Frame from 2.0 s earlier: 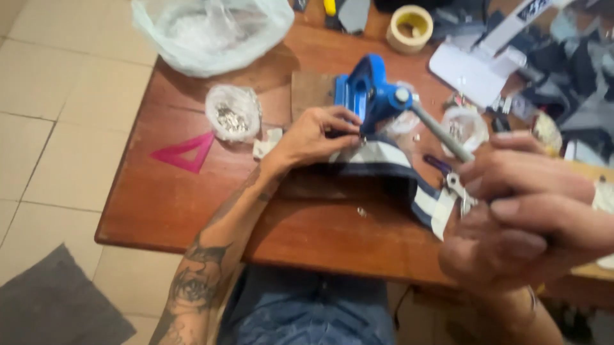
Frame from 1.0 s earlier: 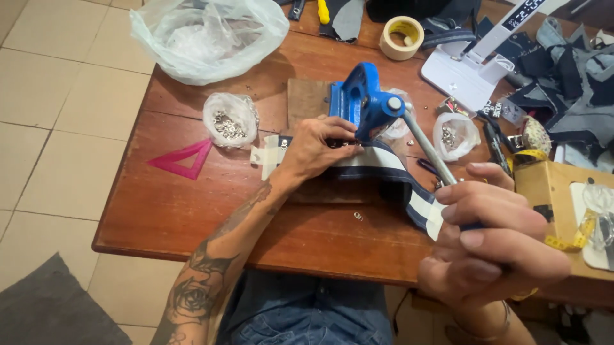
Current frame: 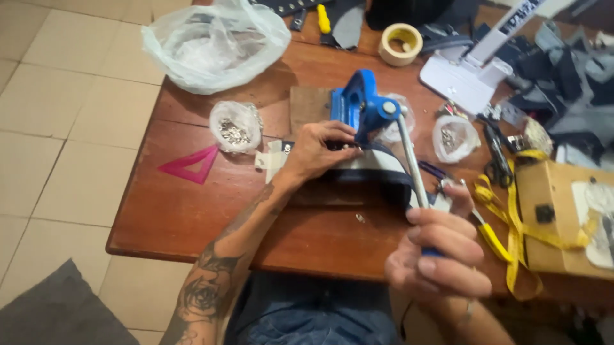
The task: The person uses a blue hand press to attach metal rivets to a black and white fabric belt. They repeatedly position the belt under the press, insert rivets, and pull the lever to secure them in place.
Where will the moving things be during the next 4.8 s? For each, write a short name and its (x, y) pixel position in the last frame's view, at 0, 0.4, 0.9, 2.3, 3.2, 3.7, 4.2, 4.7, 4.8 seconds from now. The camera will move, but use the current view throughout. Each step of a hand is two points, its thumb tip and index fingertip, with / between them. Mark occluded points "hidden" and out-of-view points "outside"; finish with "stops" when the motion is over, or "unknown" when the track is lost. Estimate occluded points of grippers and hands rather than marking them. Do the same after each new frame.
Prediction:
black and white fabric belt: (363, 165) (367, 165) (368, 164) (374, 195) (367, 194) stops
metal lever of blue hand press: (414, 174) (444, 55) (430, 82) stops
small silver rivet post: hidden hidden hidden hidden hidden hidden (411, 104) (429, 144) (417, 149)
left hand: (361, 152)/(356, 142) (362, 156)/(356, 145) (350, 136)/(353, 117) (351, 178)/(340, 175) (350, 182)/(346, 175) (353, 190)/(344, 179) stops
right hand: (429, 274)/(436, 268) outside (407, 111)/(403, 97) (426, 206)/(433, 199) (396, 120)/(398, 114) (391, 113)/(385, 114) (409, 108)/(414, 98) (428, 148)/(430, 137) (416, 153)/(421, 142)

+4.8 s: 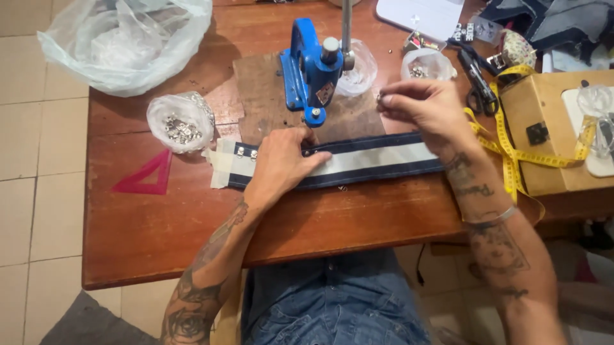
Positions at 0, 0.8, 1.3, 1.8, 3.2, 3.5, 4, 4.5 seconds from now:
black and white fabric belt: (338, 161) (342, 162) (344, 161) (343, 161) (321, 132) stops
small silver rivet post: (380, 98) (328, 139) (336, 145) (337, 147) hidden hidden hidden hidden
left hand: (325, 157)/(315, 149) (327, 155)/(322, 148) (328, 153)/(329, 146) (331, 154)/(331, 146) (310, 113)/(310, 113) (310, 112)/(308, 116) (308, 114)/(300, 89) (317, 121)/(310, 105)
right hand: (380, 102)/(383, 89) (329, 141)/(330, 133) (335, 150)/(334, 137) (337, 157)/(338, 128) (313, 107)/(337, 77) (303, 109)/(330, 75) (301, 110)/(321, 77) (317, 113)/(318, 87)

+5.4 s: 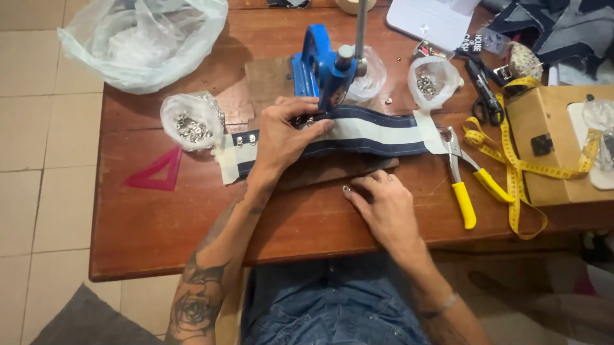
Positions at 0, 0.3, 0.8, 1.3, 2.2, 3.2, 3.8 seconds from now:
black and white fabric belt: (334, 132) (334, 132) (327, 135) (320, 135) (329, 133) (335, 133) (341, 131)
small silver metal hook: (346, 190) (345, 194) (335, 116) (316, 118) (326, 117) stops
right hand: (349, 194)/(353, 185) (345, 197)/(348, 189) (340, 119)/(336, 116) (318, 125)/(324, 136) (398, 70)/(397, 65) (352, 82)/(356, 75) (441, 88)/(436, 82)

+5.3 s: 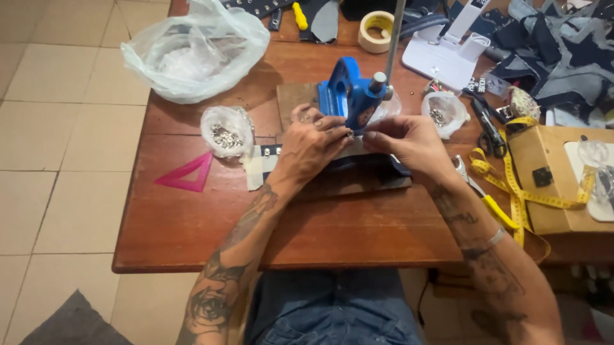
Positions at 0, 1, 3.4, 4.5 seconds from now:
metal lever of blue hand press: (395, 40) (395, 40) hidden (418, 119)

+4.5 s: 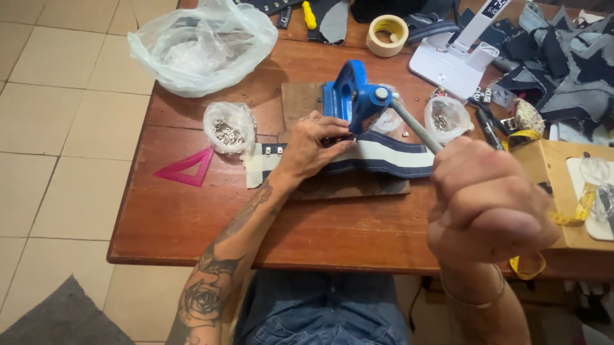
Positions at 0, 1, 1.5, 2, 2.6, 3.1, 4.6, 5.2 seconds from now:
black and white fabric belt: (353, 153) (352, 153) (349, 149) (355, 153) (352, 154) (352, 160) (344, 223) (345, 232)
metal lever of blue hand press: (424, 136) (409, 152) (416, 114) (411, 103) (407, 93) stops
yellow-handled punch pliers: (480, 201) (480, 201) (480, 201) (480, 201) (480, 201) (480, 201) (480, 201) (488, 189)
small silver metal hook: hidden (353, 139) (350, 134) (351, 135) (351, 140) (352, 144) (335, 215) (336, 221)
left hand: (354, 144)/(351, 132) (353, 142)/(349, 134) (353, 141)/(349, 130) (346, 132)/(350, 116) (347, 133)/(342, 130) (346, 134)/(343, 136) (299, 211)/(286, 206) (295, 213)/(278, 213)
right hand: (529, 221)/(450, 218) (457, 253)/(423, 243) (463, 156)/(477, 152) unknown

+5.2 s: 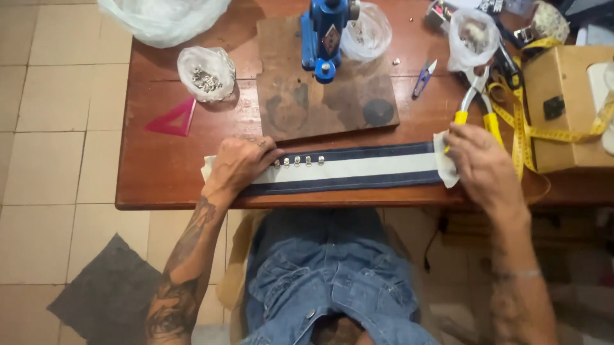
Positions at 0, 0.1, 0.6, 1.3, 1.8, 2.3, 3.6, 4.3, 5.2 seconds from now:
black and white fabric belt: (331, 170) (330, 173) (327, 175) (327, 179) (326, 179) (331, 183) (327, 178) stops
left hand: (280, 153)/(263, 155) (280, 153)/(263, 155) (278, 170)/(266, 155) (320, 177)/(316, 160) (324, 175)/(321, 170) (329, 169)/(326, 168) (329, 174)/(323, 164) (328, 172)/(323, 165) (325, 170)/(324, 164)
right hand: (452, 152)/(445, 136) (463, 143)/(457, 134) (392, 190)/(392, 169) (330, 167)/(328, 151) (330, 172)/(332, 162) (367, 41)/(365, 37) (336, 155)/(331, 143) (331, 164)/(338, 149) (333, 168)/(340, 149)

